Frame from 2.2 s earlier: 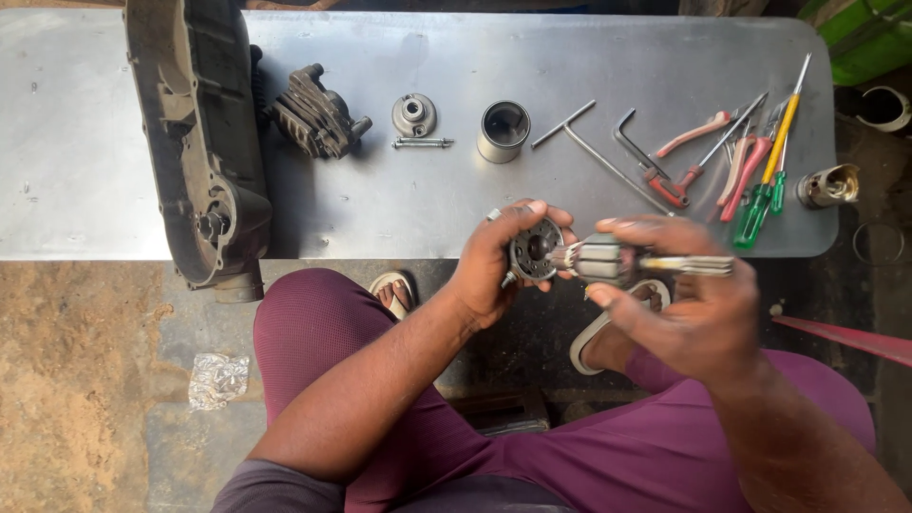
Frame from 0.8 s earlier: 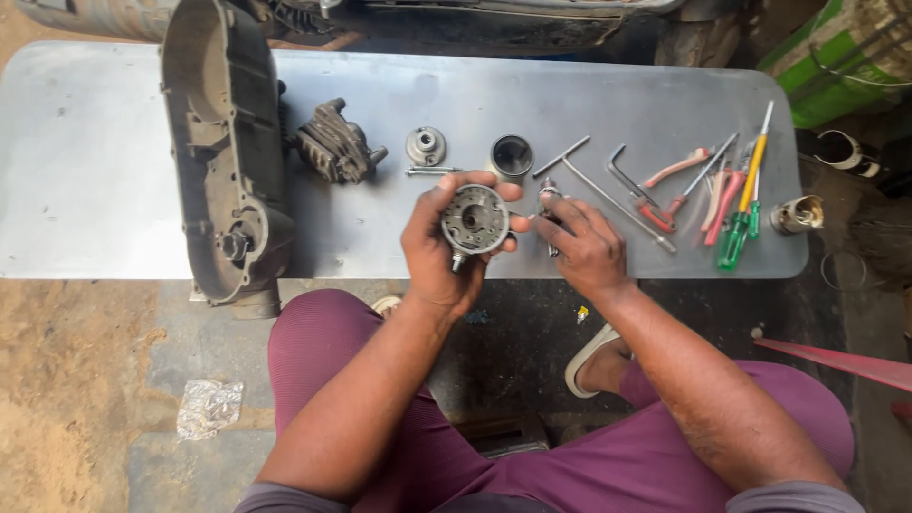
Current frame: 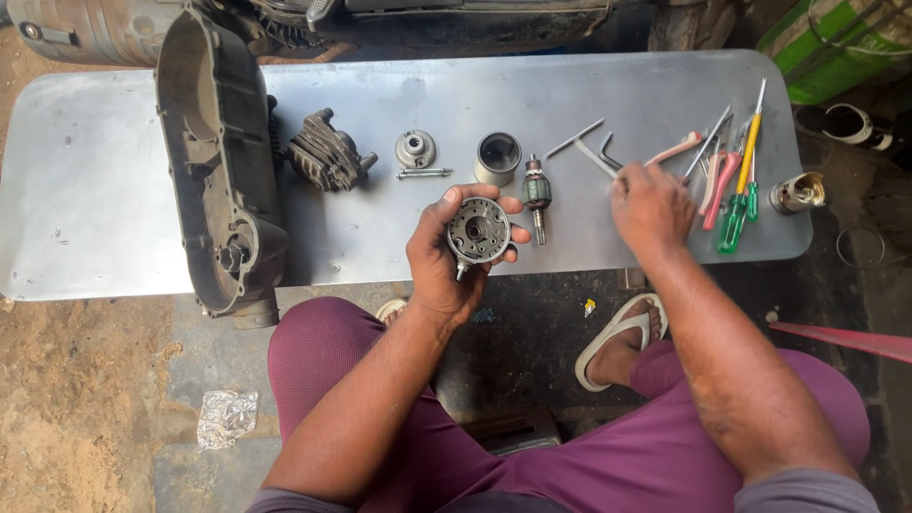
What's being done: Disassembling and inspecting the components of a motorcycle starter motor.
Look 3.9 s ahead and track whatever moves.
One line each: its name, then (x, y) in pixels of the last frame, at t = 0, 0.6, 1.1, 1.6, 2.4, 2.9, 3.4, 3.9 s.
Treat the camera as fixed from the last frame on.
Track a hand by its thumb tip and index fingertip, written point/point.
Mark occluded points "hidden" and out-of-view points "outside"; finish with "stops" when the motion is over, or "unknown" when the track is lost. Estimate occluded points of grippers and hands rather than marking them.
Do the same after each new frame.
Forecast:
round metal motor end cap: (477, 232) (510, 258) (528, 267) (537, 271) (526, 266) (521, 268) (532, 270) (538, 271)
ring-shaped brush holder plate: (477, 229) (509, 257) (526, 268) (535, 272) (567, 226) (560, 206) stops
left hand: (449, 195)/(494, 192) (480, 211)/(528, 220) (511, 222)/(549, 238) (526, 227)/(560, 245) (504, 216)/(552, 238) (488, 215)/(549, 237) (512, 224)/(563, 239) (525, 229)/(562, 242)
right hand: (617, 185)/(623, 180) (593, 236)/(595, 220) (532, 308)/(533, 273) (539, 314)/(538, 283) (596, 262)/(588, 245) (577, 223)/(578, 211) (541, 282)/(536, 263) (545, 295)/(555, 289)

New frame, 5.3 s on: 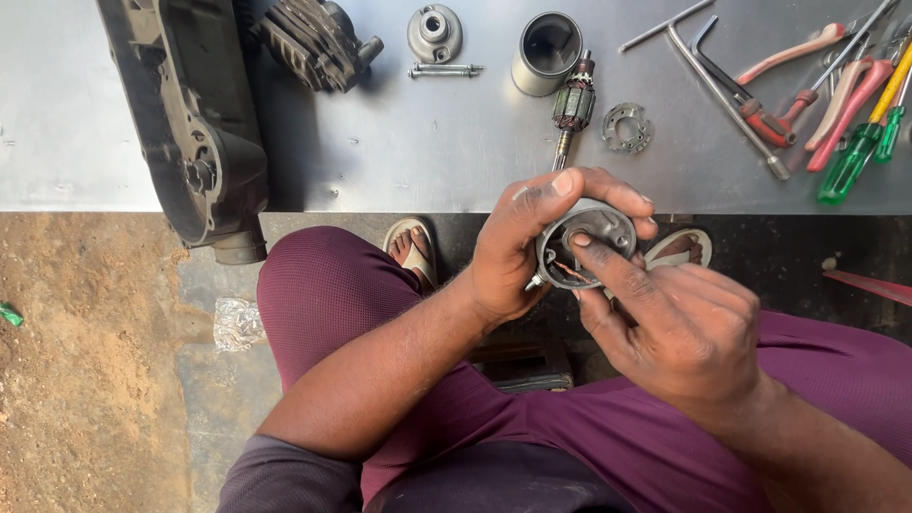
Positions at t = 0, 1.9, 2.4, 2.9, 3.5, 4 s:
round metal motor end cap: (584, 244) (519, 210) (523, 199) (527, 206) (529, 202) (523, 191)
small green-handled screwdriver: (893, 121) hidden (565, 236) (573, 240) (554, 239) (508, 225)
left hand: (564, 176)/(631, 217) (464, 168)/(533, 180) (444, 139)/(547, 173) (464, 148)/(567, 183) (503, 173)/(574, 189) (483, 181)/(551, 162)

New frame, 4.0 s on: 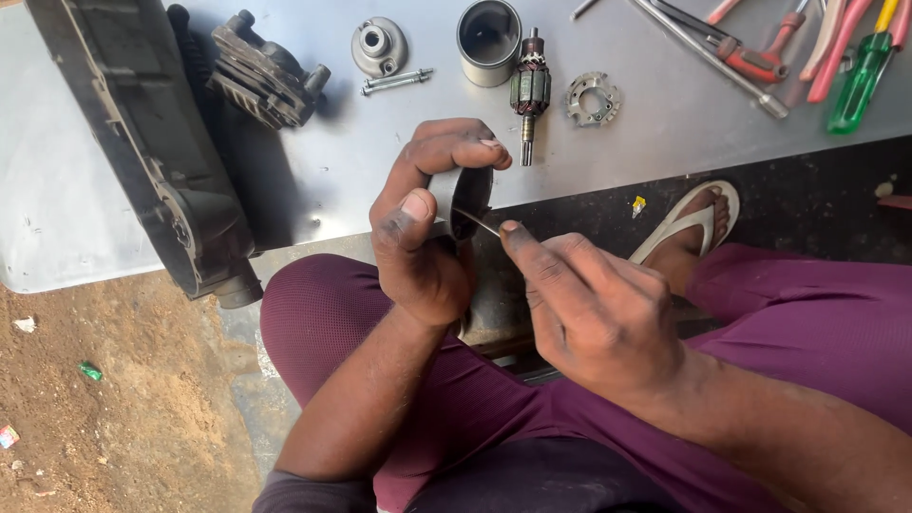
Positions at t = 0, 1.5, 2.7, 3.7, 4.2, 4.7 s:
round metal motor end cap: (463, 201) (451, 196) (462, 199) (523, 251) (485, 286) (506, 314)
small green-handled screwdriver: (490, 229) (492, 216) (544, 218) (553, 243) (751, 251) hidden
left hand: (413, 200)/(493, 166) (389, 178)/(467, 166) (372, 129)/(477, 154) (538, 197)/(571, 226) (465, 213)/(519, 274) (499, 240)/(536, 308)
right hand: (539, 263)/(512, 224) (525, 236)/(507, 213) (567, 244)/(569, 213) (572, 259)/(620, 246) (772, 309)/(765, 300) (853, 276)/(901, 275)

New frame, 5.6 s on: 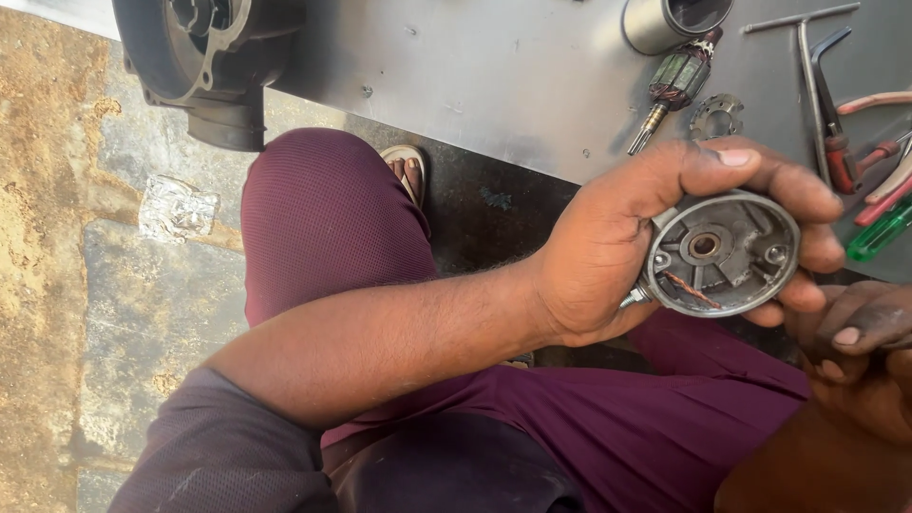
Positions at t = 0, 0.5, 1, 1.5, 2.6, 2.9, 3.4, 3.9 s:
round metal motor end cap: (720, 254) (725, 251) (729, 269) (720, 252) (711, 295) (700, 331) (706, 326) (714, 319)
left hand: (715, 163)/(780, 228) (720, 163)/(780, 225) (733, 186)/(787, 257) (732, 148)/(791, 228) (728, 169)/(763, 295) (762, 178)/(763, 347) (773, 165)/(773, 345) (763, 168)/(775, 338)
right hand: outside/(839, 342) outside/(846, 337) (910, 339)/(834, 338) outside/(841, 336) outside/(856, 326) (911, 341)/(840, 374) outside/(862, 382) outside/(867, 378)

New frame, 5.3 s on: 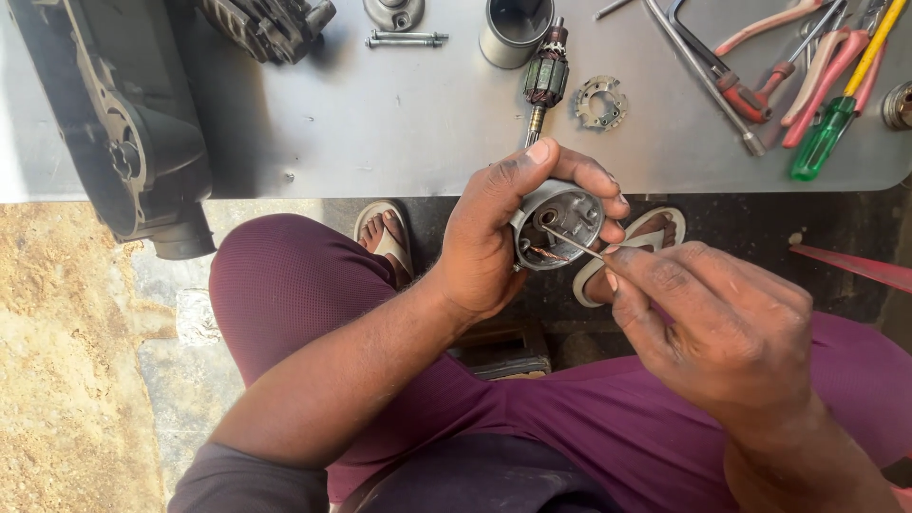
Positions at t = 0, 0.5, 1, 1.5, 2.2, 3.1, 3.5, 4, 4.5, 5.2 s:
round metal motor end cap: (557, 225) (540, 209) (537, 207) (513, 194) (533, 206) (509, 219) (495, 213) (500, 217) (486, 206) (486, 196)
small green-handled screwdriver: (591, 252) (562, 238) (547, 228) (559, 230) (536, 228) (500, 221) (484, 217) (493, 232) (486, 227) (487, 225)
left hand: (532, 142)/(601, 197) (510, 144)/(578, 169) (517, 133)/(579, 170) (461, 105)/(544, 155) (528, 152)/(565, 178) (519, 187)/(553, 190) (500, 178)/(535, 175) (497, 194)/(538, 201) (479, 176)/(523, 179) (477, 165)/(513, 165)
right hand: (621, 276)/(624, 256) (587, 269)/(585, 240) (581, 254)/(576, 234) (598, 255)/(599, 234) (578, 272)/(576, 239) (555, 272)/(536, 235) (548, 268)/(523, 244) (539, 275)/(523, 228) (534, 259)/(506, 227) (526, 237)/(495, 214)

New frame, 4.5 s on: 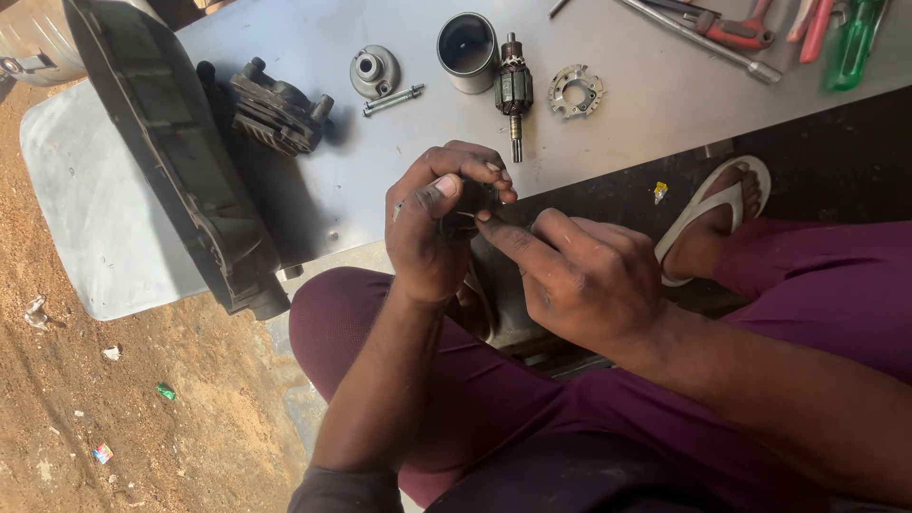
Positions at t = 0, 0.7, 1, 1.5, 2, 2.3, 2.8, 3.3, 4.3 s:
round metal motor end cap: (460, 209) (465, 200) (461, 192) (441, 240) (475, 262) (487, 259) (494, 255) (507, 245) (390, 164)
small green-handled screwdriver: (502, 224) (509, 222) (503, 213) (560, 228) (564, 303) (552, 290) (659, 252) (529, 285) (682, 39)
left hand: (442, 188)/(488, 177) (445, 178)/(484, 166) (435, 165)/(475, 154) (371, 187)/(450, 218) (432, 223)/(518, 246) (460, 215)/(539, 246) (458, 186)/(542, 233) (476, 170)/(553, 201) (337, 143)/(362, 112)
right hand: (530, 241)/(489, 221) (525, 223)/(488, 212) (507, 223)/(479, 208) (598, 254)/(571, 226) (509, 306)/(504, 262) (514, 297)/(515, 270) (596, 239)/(617, 214) (525, 271)/(523, 258) outside

